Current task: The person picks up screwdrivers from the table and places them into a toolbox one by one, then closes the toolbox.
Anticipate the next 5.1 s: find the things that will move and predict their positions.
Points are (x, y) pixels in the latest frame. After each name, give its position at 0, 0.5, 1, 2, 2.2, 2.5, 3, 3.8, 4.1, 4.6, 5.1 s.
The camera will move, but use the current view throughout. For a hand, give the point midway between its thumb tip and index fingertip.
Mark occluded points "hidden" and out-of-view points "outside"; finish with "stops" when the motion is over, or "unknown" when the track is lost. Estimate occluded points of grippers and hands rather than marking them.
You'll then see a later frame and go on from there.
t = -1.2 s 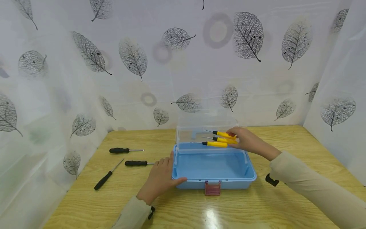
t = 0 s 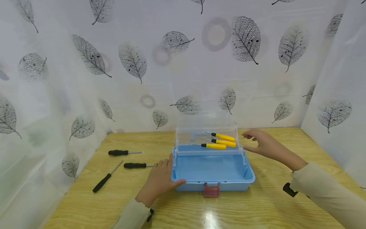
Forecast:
right hand: (243, 143) (248, 147) (247, 157) (243, 163) (243, 165) stops

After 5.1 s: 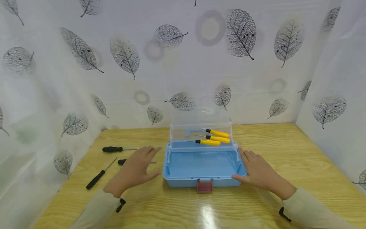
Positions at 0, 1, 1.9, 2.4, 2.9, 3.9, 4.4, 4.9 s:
black-handled screwdriver: (123, 162) (123, 162) (123, 162) (123, 162) (123, 162) (133, 162) stops
left hand: (161, 161) (138, 160) (130, 161) (129, 162) (129, 164) stops

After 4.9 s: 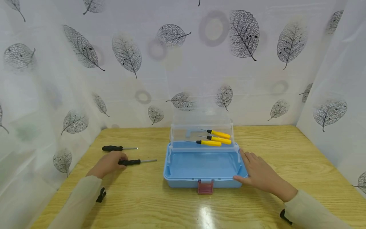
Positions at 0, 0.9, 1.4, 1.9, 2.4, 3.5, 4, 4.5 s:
black-handled screwdriver: (137, 162) (137, 162) (137, 162) (138, 161) (137, 155) (139, 144) (148, 143) (162, 140)
left hand: (127, 166) (126, 166) (126, 166) (128, 165) (126, 159) (127, 148) (135, 147) (149, 142)

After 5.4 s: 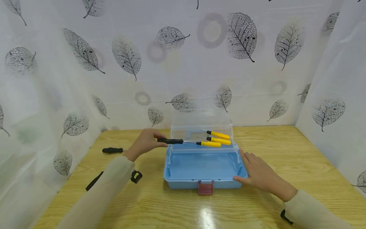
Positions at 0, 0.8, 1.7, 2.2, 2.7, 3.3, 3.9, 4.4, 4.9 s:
black-handled screwdriver: (178, 141) (189, 143) (195, 144) stops
left hand: (167, 144) (178, 144) (184, 145) (187, 147) (187, 147) (187, 146) (186, 145) (183, 141) (171, 137)

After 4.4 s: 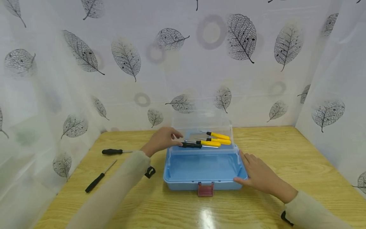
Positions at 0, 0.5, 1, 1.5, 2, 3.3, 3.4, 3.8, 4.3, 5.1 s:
left hand: (183, 142) (171, 139) (146, 139) (118, 143) (104, 152) (98, 170) (98, 171) (99, 175) (99, 180) (98, 182)

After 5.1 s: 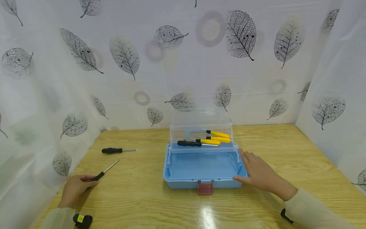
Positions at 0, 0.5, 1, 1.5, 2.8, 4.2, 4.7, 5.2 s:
black-handled screwdriver: (101, 174) (101, 174) (101, 169) (111, 158) (149, 139) (174, 132) (180, 133) (184, 134)
left hand: (98, 181) (97, 180) (96, 174) (105, 164) (145, 142) (170, 135) (176, 135) (180, 136)

